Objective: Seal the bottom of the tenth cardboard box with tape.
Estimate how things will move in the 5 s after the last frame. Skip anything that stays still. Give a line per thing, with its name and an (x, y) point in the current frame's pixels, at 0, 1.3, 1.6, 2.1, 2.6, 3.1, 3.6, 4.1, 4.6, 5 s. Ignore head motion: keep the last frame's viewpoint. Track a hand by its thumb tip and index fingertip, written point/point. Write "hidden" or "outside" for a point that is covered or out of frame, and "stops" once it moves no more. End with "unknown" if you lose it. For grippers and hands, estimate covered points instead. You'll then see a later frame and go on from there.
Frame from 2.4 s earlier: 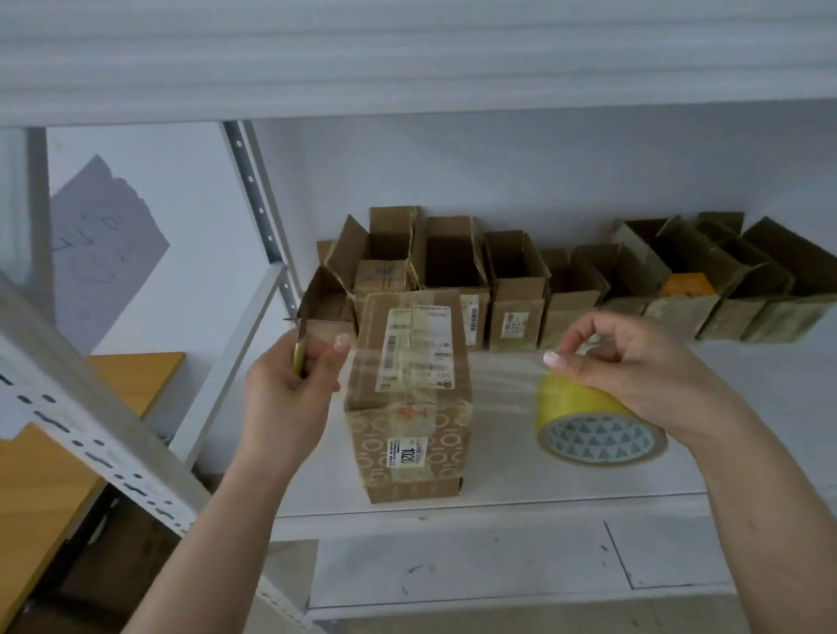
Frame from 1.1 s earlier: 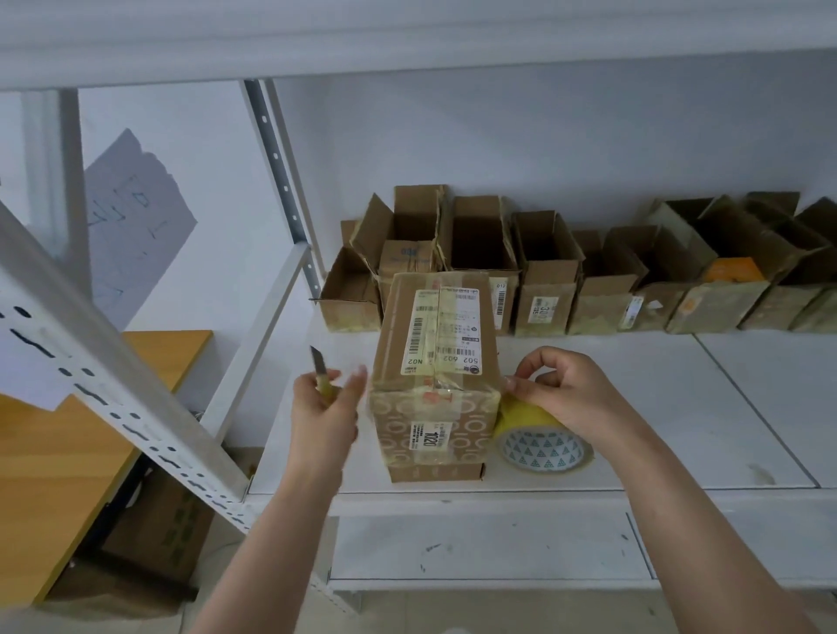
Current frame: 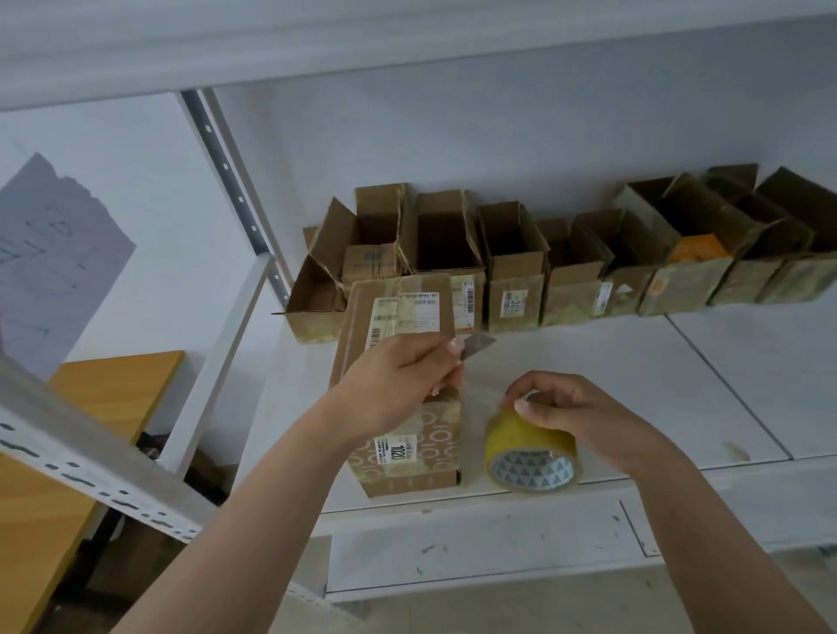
yellowish roll of packing tape: (531, 454) (573, 458) (593, 434) (562, 367) (564, 378) (552, 419) (525, 436) stops
yellow utility knife: (458, 350) (478, 325) (478, 330) (507, 348) (385, 346) (301, 455) hidden hidden hidden (248, 492)
left hand: (457, 335)/(457, 387) (450, 373)/(457, 329) (511, 345)/(475, 313) (548, 356)/(540, 379) (435, 321)/(453, 342) (293, 462)/(297, 449) (363, 360)/(369, 336) (375, 417)/(378, 361) (296, 392)/(336, 353) (337, 398)/(371, 367)
right hand: (512, 405)/(503, 407) (535, 396)/(539, 408) (562, 370)/(564, 384) (553, 322)/(544, 328) (572, 340)/(578, 333) (529, 438)/(540, 424) (410, 345)/(412, 327) (409, 411)/(410, 351) (410, 412)/(417, 354) (413, 412)/(420, 354)

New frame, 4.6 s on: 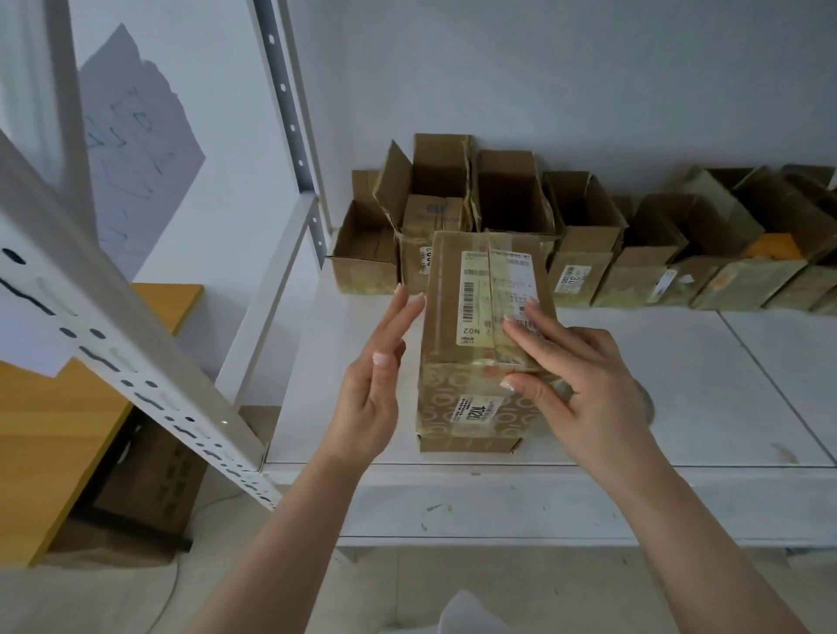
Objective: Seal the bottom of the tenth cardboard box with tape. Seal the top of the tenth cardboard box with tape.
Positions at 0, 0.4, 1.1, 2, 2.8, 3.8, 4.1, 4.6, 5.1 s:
cardboard box with white circle pattern: (481, 342) (489, 344) (492, 342) (489, 343) (486, 342) (560, 311) (526, 339) (497, 363) (509, 364)
yellowish roll of packing tape: (643, 405) (643, 405) (643, 405) (643, 405) (643, 405) (643, 405) (643, 405) (609, 412) (676, 323)
left hand: (396, 338)/(422, 304) (441, 349)/(461, 323) (463, 359)/(454, 317) (461, 351)/(457, 322) (490, 385)/(416, 314) (386, 177)/(437, 210) (472, 228)/(449, 220) (487, 259)/(483, 253) (574, 234)/(551, 205)
right hand: (509, 374)/(512, 315) (509, 374)/(516, 316) (549, 370)/(568, 391) (545, 355)/(530, 316) (534, 217)/(520, 251) (785, 179)/(655, 212) (637, 272)/(598, 310) (603, 388)/(584, 388) (653, 354)/(653, 344)

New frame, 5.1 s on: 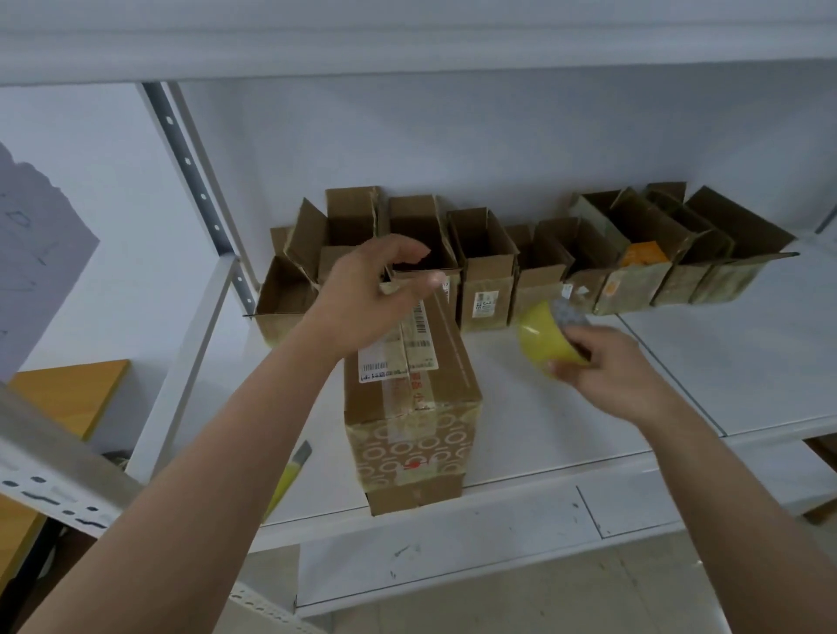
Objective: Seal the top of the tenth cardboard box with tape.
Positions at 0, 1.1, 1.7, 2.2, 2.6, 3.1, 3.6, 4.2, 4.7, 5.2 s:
yellowish roll of packing tape: (553, 335) (582, 366) (547, 416) (516, 430) (508, 436) (510, 438) (519, 439) (558, 456) (593, 458) (574, 479)
yellow utility knife: (288, 477) (288, 477) (288, 477) (288, 477) (283, 464) (279, 453) (499, 338) (509, 355) (524, 390) (502, 346)
left hand: (443, 274)/(427, 249) (301, 306)/(323, 336) (309, 399)/(330, 415) (335, 405)/(387, 455) (317, 399)/(338, 406) (260, 462)/(269, 462) (490, 328)/(484, 372) (488, 351)/(475, 393) (503, 378)/(472, 401) (473, 371)/(466, 361)
right hand: (544, 364)/(544, 355) (520, 302)/(526, 326) (495, 378)/(511, 391) (481, 387)/(493, 409) (475, 391)/(483, 413) (481, 386)/(482, 413) (520, 408)/(487, 402) (521, 414)/(515, 414) (532, 396)/(549, 411) (532, 418)/(548, 433)

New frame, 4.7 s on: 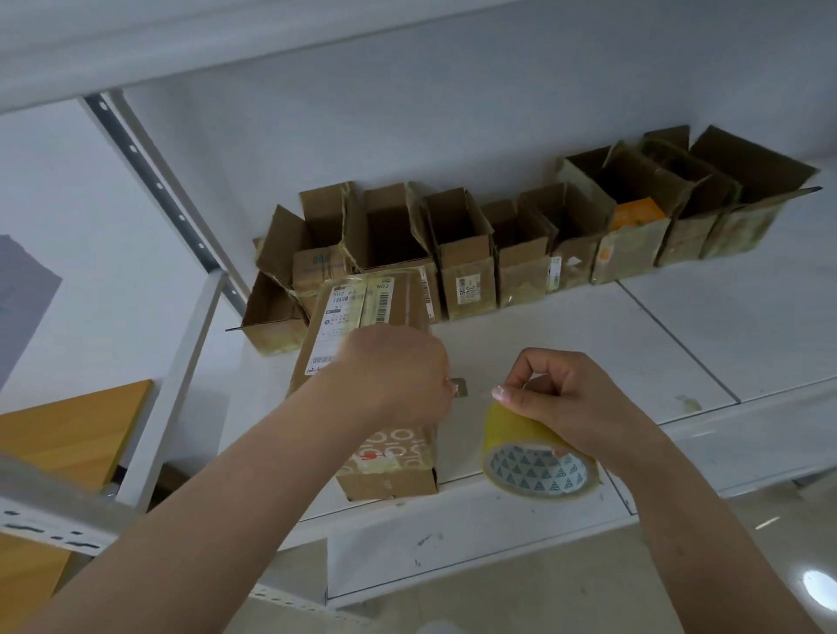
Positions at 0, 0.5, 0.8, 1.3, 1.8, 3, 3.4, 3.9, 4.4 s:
cardboard box with white circle pattern: (373, 383) (373, 383) (373, 383) (373, 383) (373, 383) (358, 384) (360, 404) (378, 408) (378, 421)
yellowish roll of packing tape: (539, 451) (537, 470) (548, 412) (517, 348) (537, 390) (472, 423) stops
yellow utility knife: (452, 387) (430, 341) (403, 320) (446, 350) (237, 398) (257, 501) stops
left hand: (457, 370)/(421, 399) (428, 366)/(417, 357) (479, 320)/(450, 333) (493, 356)/(487, 396) (265, 385)/(253, 395) (336, 415)/(315, 343) (274, 366)/(313, 318) (305, 374)/(317, 341) (276, 362)/(295, 337)
right hand: (489, 387)/(506, 401) (503, 407)/(519, 422) (522, 352)/(537, 367) (501, 307)/(519, 287) (520, 411)/(518, 388) (367, 417)/(385, 339) (385, 388)/(400, 322) (409, 372)/(442, 317) (491, 315)/(453, 311)

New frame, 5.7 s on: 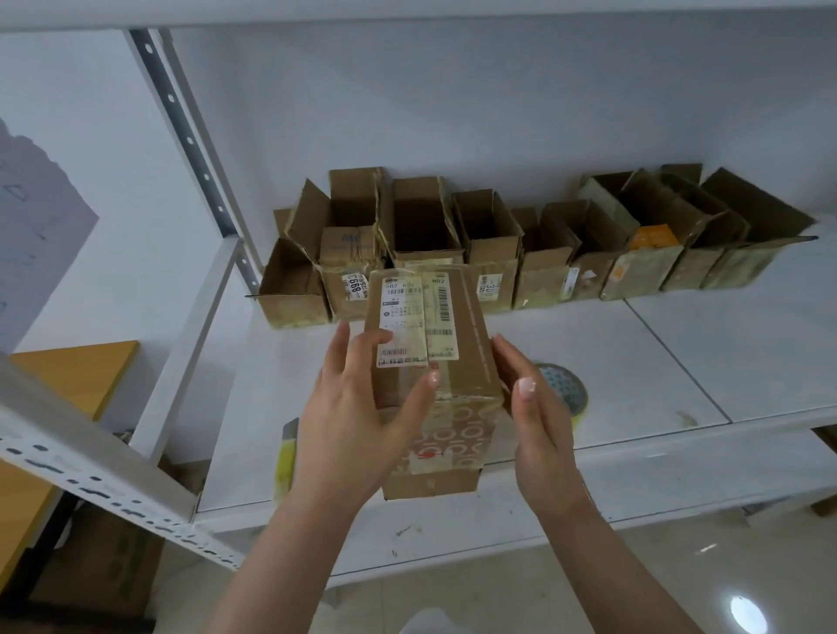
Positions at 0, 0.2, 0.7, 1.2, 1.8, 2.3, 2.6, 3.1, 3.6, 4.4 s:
cardboard box with white circle pattern: (432, 379) (428, 378) (386, 369) (434, 348) (421, 394) (413, 394) (408, 390) (622, 343) outside outside
left hand: (435, 373)/(396, 334) (509, 390)/(417, 312) (418, 348)/(340, 304) (288, 324)/(333, 324) (322, 352)/(345, 389) (372, 364)/(359, 402) (347, 359)/(326, 406) (500, 291)/(472, 356) outside outside
right hand: (518, 371)/(496, 336) (502, 380)/(479, 344) (513, 368)/(487, 370) (505, 395)/(489, 391) (447, 361)/(486, 302) (447, 398)/(473, 407) (479, 395)/(493, 425) (751, 365)/(759, 405) outside outside

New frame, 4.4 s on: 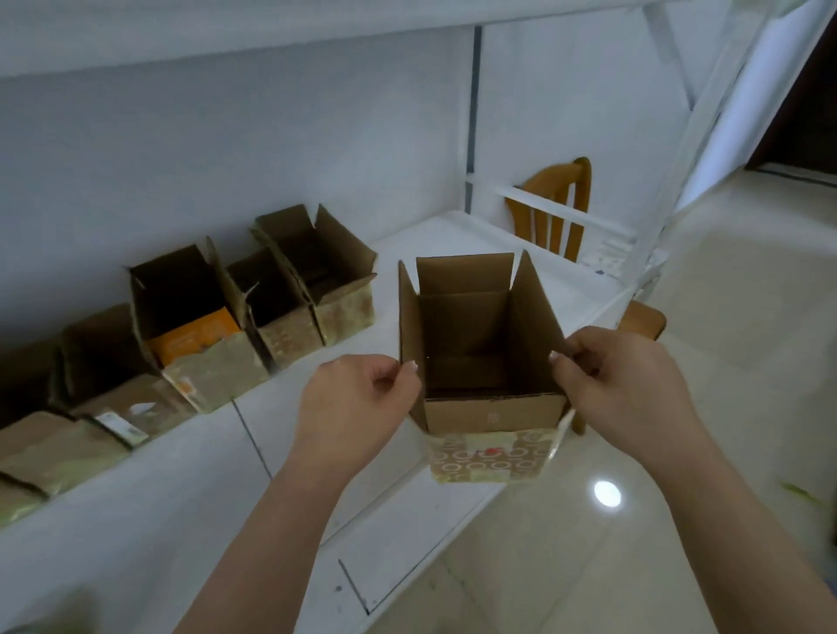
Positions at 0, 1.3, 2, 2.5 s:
cardboard box with white circle pattern: (484, 370) (450, 247) (397, 241) (370, 239)
left hand: (412, 361)/(393, 412) (402, 213)/(399, 265) (332, 296)/(344, 286) (320, 303)/(332, 290)
right hand: (549, 351)/(552, 370) (488, 186)/(476, 225) (417, 268)/(429, 245) (398, 265)/(400, 242)

